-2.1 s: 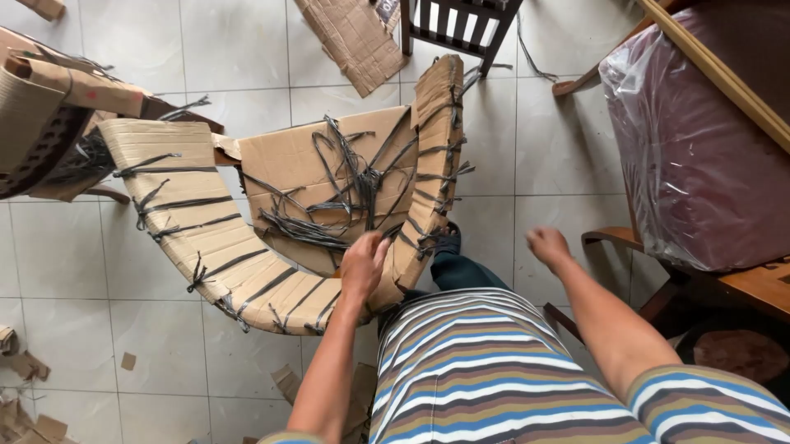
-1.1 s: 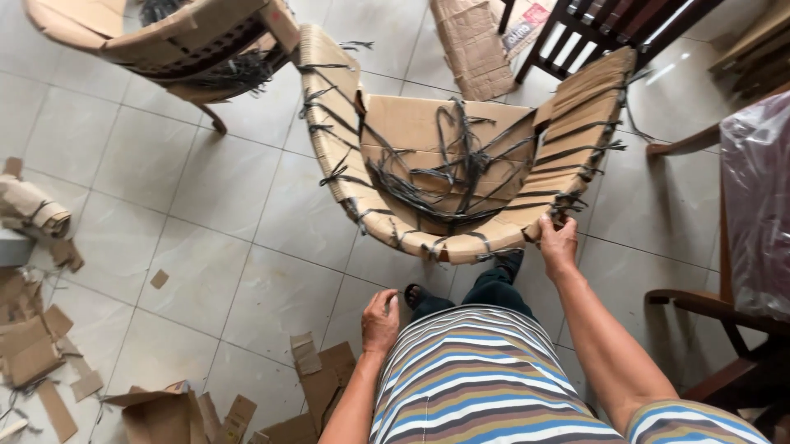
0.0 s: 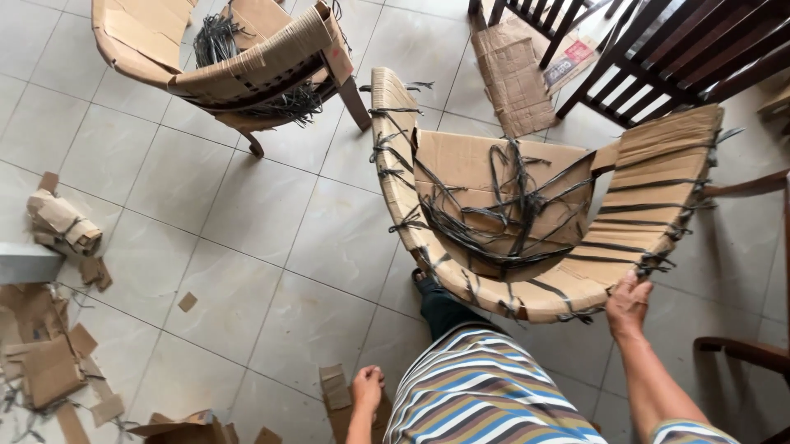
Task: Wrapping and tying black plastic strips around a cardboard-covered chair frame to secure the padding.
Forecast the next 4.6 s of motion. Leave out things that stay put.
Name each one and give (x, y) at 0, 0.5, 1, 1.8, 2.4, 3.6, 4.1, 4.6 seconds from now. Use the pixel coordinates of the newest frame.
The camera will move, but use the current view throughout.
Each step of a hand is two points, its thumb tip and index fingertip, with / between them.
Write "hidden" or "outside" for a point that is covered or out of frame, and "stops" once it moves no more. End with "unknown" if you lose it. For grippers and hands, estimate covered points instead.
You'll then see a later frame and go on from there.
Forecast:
cardboard-wrapped chair with black ties: (518, 216) (527, 227) (516, 217) (499, 214) (501, 217) (501, 206) stops
black plastic strip: hidden hidden hidden hidden (468, 233) (387, 191) (408, 181) (393, 179)
left hand: (377, 367)/(378, 364) (336, 295)/(336, 297) (325, 234)/(328, 234) (389, 159)/(366, 148) (389, 158)/(364, 149) (383, 171)/(390, 183) (329, 136)/(338, 145) (311, 125)/(325, 137)
right hand: (633, 271)/(634, 286) (637, 274)/(639, 294) (608, 283)/(631, 279) (497, 246)/(500, 243) (490, 228)/(492, 224) (385, 202)/(383, 195) (477, 214)/(472, 214) (472, 220)/(470, 224)

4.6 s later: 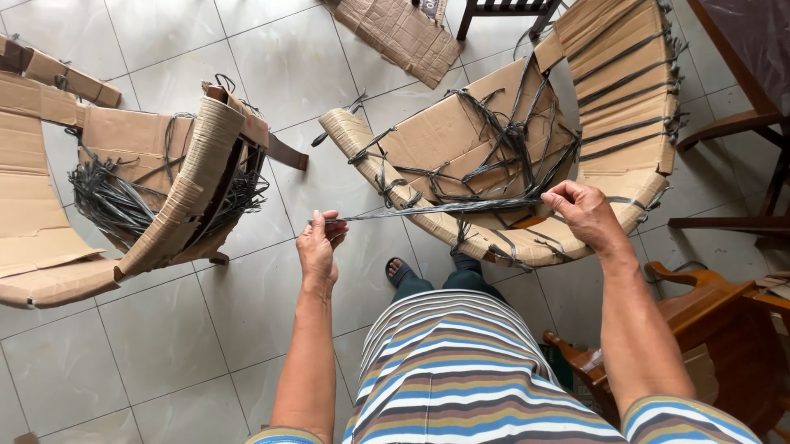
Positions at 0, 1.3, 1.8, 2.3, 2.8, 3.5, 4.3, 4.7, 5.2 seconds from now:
black plastic strip: (438, 207) (435, 205) (435, 205) (445, 207) (440, 200) (446, 209) (435, 206) (440, 197) (427, 237)
left hand: (316, 213)/(335, 214) (412, 239)/(413, 240) (423, 234)/(422, 232) (429, 241)/(427, 235) (409, 244)/(413, 247) (428, 238)/(429, 240) (428, 232)/(428, 237) (418, 243)/(421, 255) (419, 258)/(423, 275)
right hand: (544, 194)/(543, 199) (443, 207)/(437, 210) (440, 208)/(433, 216) (451, 202)/(455, 209) (445, 191)/(449, 204) (455, 202)/(450, 206) (438, 209)/(437, 216) (446, 188)/(451, 194) (460, 181)/(464, 189)

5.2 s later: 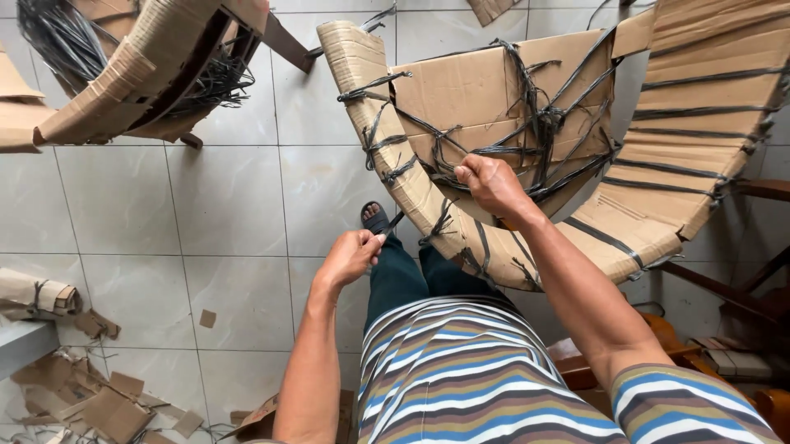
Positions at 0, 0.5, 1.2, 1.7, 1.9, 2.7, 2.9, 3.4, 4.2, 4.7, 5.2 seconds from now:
black plastic strip: (397, 218) (422, 202) (424, 195) (425, 192) (424, 194) (408, 197) (404, 198) (408, 208) (412, 205) (417, 201) (428, 198)
left hand: (382, 237)/(380, 257) (399, 214)/(405, 227) (430, 201)/(433, 199) (420, 193)/(421, 189) (411, 194)/(412, 197) (404, 182)/(408, 191) (400, 175)/(406, 195) (392, 190)/(389, 181) (403, 213)/(401, 220) (396, 221)/(395, 229) (420, 202)/(418, 191)
right hand: (457, 170)/(459, 179) (441, 197)/(445, 204) (431, 186)/(431, 176) (432, 181)/(434, 188) (442, 176)/(443, 184) (413, 207)/(413, 187) (405, 206)/(405, 202) (415, 207)/(416, 207) (411, 202)/(413, 200) (442, 188)/(443, 190) (447, 198)/(449, 199)

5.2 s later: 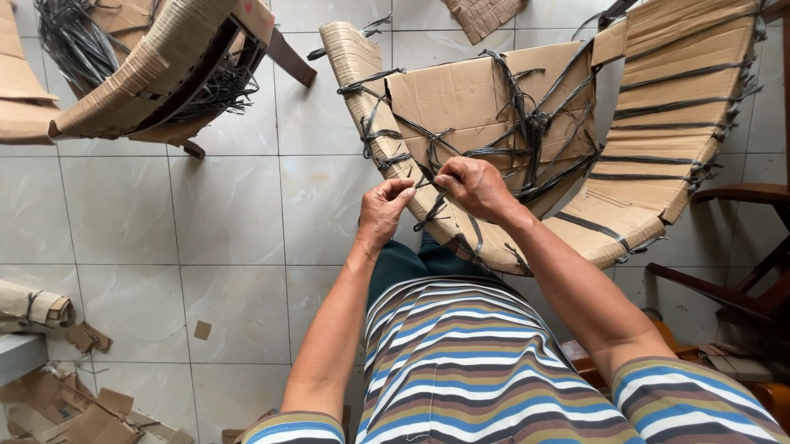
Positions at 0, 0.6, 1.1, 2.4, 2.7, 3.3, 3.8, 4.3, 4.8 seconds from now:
black plastic strip: (422, 184) (408, 181) (409, 186) (403, 177) (399, 182) (404, 186) (403, 196) (406, 193) (409, 194)
left hand: (415, 190)/(413, 180) (412, 187)/(412, 188) (404, 179)/(404, 182) (408, 183)/(392, 172) (403, 195)/(391, 172) (399, 196)/(394, 178) (403, 201)/(402, 195) (402, 199)/(402, 200) (396, 209)/(395, 209)
right hand: (440, 181)/(441, 182) (412, 178)/(408, 179) (415, 186)/(416, 185) (408, 185)/(408, 182) (406, 185)/(401, 184) (409, 193)/(413, 192) (408, 194)/(410, 198) (408, 191)/(409, 190) (420, 187)/(423, 189)

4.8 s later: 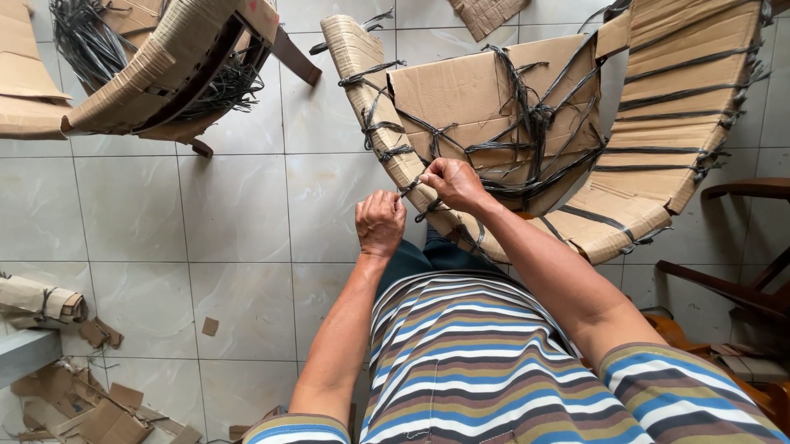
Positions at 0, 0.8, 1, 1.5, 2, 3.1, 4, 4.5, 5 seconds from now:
black plastic strip: hidden hidden hidden hidden hidden (476, 182) (498, 163) (533, 219) (507, 253)
left hand: (398, 201)/(397, 201) (371, 302)/(366, 303) (372, 301)/(372, 303) (411, 221)/(403, 215) (447, 200)/(411, 203) (429, 203)/(404, 210) (426, 198)/(407, 203) (488, 239)/(460, 205) (456, 255)/(470, 263)
right hand: (421, 179)/(424, 181) (533, 207)/(532, 203) (548, 211)/(544, 204) (550, 212)/(551, 215) (554, 213)/(554, 215) (511, 190)/(506, 189) (528, 163)/(512, 156) (570, 239)/(559, 215) (569, 265)/(558, 258)

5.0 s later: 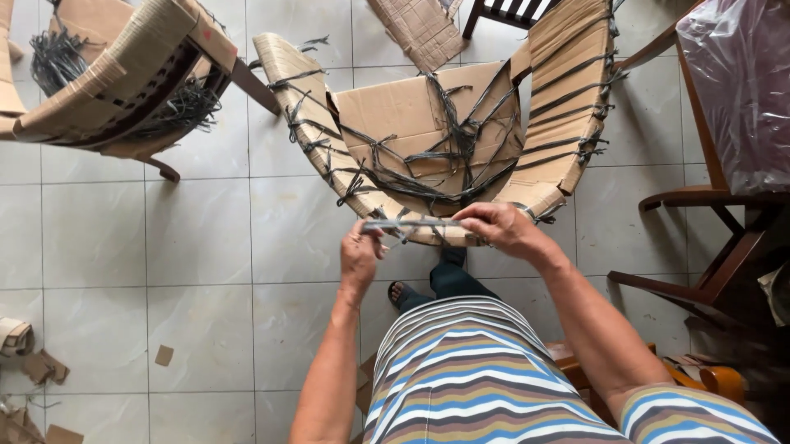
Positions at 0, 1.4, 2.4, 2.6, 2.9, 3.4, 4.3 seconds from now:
black plastic strip: (413, 223) (444, 203) (359, 240) (357, 245) (365, 269) (365, 268) (324, 233)
left hand: (371, 230)/(383, 237) (279, 235)/(285, 248) (325, 219)/(345, 212) (338, 222)/(359, 214) (356, 270)/(335, 234) (359, 246)/(379, 254) (68, 375)/(73, 354)
right hand: (464, 228)/(457, 224) (635, 159)/(620, 182) (379, 268)/(382, 234) (364, 260)/(363, 250) (379, 269)/(384, 268) (370, 294)/(363, 244) (515, 134)/(520, 154)

